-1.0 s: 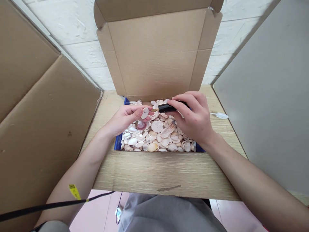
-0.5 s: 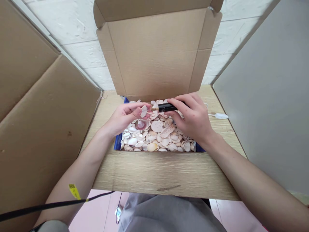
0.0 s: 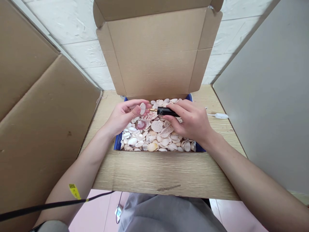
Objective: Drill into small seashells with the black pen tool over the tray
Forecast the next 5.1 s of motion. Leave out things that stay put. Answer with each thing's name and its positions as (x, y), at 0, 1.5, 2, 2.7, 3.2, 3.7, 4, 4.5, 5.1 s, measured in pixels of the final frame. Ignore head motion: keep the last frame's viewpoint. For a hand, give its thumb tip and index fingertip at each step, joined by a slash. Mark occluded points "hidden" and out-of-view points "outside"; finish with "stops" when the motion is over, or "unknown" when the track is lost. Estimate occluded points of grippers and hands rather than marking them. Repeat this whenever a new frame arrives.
small white seashell: (142, 108) (147, 115) (147, 115) (146, 112) (146, 112) (146, 112) (143, 107) stops
left hand: (142, 106)/(148, 103) (150, 123)/(154, 110) (149, 116)/(153, 109) (148, 116)/(151, 107) (148, 118)/(150, 107) (149, 117)/(152, 103) (147, 109)/(149, 100) stops
right hand: (164, 116)/(166, 109) (161, 120)/(164, 117) (162, 119)/(165, 115) (163, 117)/(166, 113) (163, 117)/(165, 112) (162, 118)/(164, 112) (164, 114)/(166, 109) stops

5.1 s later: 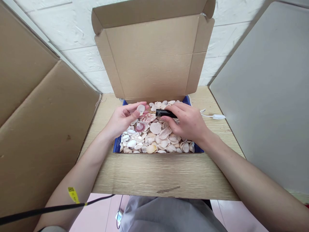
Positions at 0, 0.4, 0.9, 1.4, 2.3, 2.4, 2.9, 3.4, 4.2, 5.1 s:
small white seashell: (141, 110) (141, 110) (144, 118) (143, 114) (142, 116) (142, 114) (143, 114) (143, 115) (144, 116) (145, 118)
left hand: (143, 110)/(147, 103) (144, 110)/(148, 104) (146, 120)/(152, 113) (146, 116)/(150, 109) (145, 118)/(150, 112) (144, 117)/(149, 109) (146, 116)/(150, 109) (147, 117)/(150, 110) (148, 118)/(149, 112) (149, 122)/(151, 116)
right hand: (163, 116)/(164, 113) (163, 115)/(164, 111) (168, 111)/(163, 105) (161, 117)/(164, 105) (162, 116)/(169, 111) (161, 117)/(169, 115) (163, 115)/(168, 109) (164, 114)/(168, 107) (160, 119)/(166, 111) (158, 122)/(166, 114)

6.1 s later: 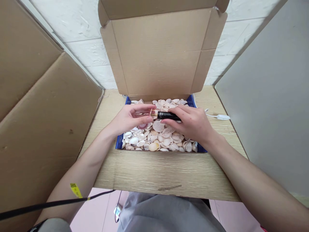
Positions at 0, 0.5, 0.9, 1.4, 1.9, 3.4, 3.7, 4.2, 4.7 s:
black pen drill: (172, 116) (172, 115) (173, 115) (173, 115) (174, 113) (176, 112) (177, 108) stops
small white seashell: (151, 113) (151, 113) (150, 112) (150, 112) (147, 108) (145, 106) (147, 108) (148, 112) (147, 112)
left hand: (155, 119)/(157, 108) (154, 119)/(157, 108) (154, 118)/(155, 107) (154, 117)/(156, 107) (151, 110)/(151, 101) (148, 108)/(151, 100) (151, 111)/(152, 101) (151, 115)/(154, 105) (148, 115)/(153, 105)
right hand: (162, 121)/(169, 114) (163, 120)/(170, 114) (163, 118)/(171, 113) (163, 119)/(171, 112) (164, 115)/(171, 110) (166, 113)/(172, 109) (167, 112)/(172, 106) stops

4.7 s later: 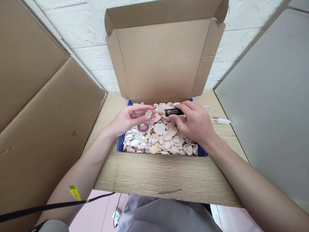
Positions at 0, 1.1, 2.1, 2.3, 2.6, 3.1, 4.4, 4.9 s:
black pen drill: (179, 111) (178, 111) (178, 113) (177, 112) (178, 112) (177, 117) stops
left hand: (150, 118)/(154, 109) (151, 119)/(155, 111) (151, 119)/(154, 110) (152, 120)/(155, 112) (152, 120)/(155, 111) (151, 117)/(152, 107) (153, 120)/(154, 110) (156, 123)/(158, 113)
right hand: (170, 114)/(173, 108) (169, 115)/(173, 108) (167, 117)/(172, 109) (168, 116)/(172, 109) (168, 116)/(172, 108) (166, 118)/(174, 116) (166, 119)/(174, 114) (164, 122)/(172, 117)

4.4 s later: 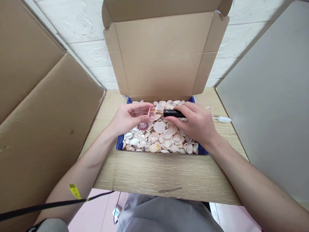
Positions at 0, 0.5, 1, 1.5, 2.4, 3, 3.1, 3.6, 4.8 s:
black pen drill: (177, 114) (176, 116) (174, 116) (174, 115) (174, 114) (174, 115) (174, 115) (177, 111) (180, 106)
left hand: (153, 119)/(154, 108) (156, 122)/(158, 111) (157, 122)/(159, 110) (157, 122)/(158, 105) (155, 112)/(158, 108) (156, 116)/(157, 110) (156, 117)/(157, 111) (150, 109)/(153, 102) (151, 111)/(155, 105)
right hand: (166, 117)/(174, 112) (165, 120)/(172, 115) (166, 120)/(168, 115) (167, 118)/(169, 113) (167, 118)/(169, 111) (166, 119)/(169, 112) (166, 119)/(169, 112) (169, 115)/(172, 108) (175, 108)/(174, 103)

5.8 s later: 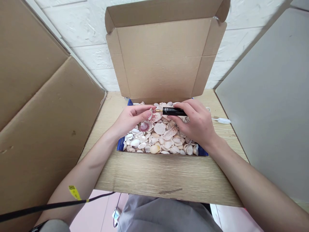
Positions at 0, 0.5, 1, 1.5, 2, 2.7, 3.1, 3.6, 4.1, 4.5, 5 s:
black pen drill: (177, 111) (180, 112) (179, 111) (179, 113) (180, 111) (180, 109) (179, 114) (179, 111) (178, 110) (176, 114) (174, 119)
left hand: (153, 112)/(157, 108) (151, 112)/(156, 107) (150, 111)/(155, 108) (151, 112)/(156, 109) (152, 114)/(156, 110) (153, 114)/(157, 114) (151, 114)/(156, 110) (153, 115)/(157, 114) (152, 116)/(155, 108) (154, 121)/(158, 112) (156, 124)/(160, 115)
right hand: (170, 115)/(172, 107) (174, 113)/(175, 106) (167, 115)/(173, 107) (169, 116)/(172, 110) (168, 115)/(173, 104) (174, 111)/(173, 104) (172, 114)/(173, 111) (171, 114)/(173, 108) (170, 115)/(173, 107) (166, 119)/(171, 111) (165, 123)/(169, 117)

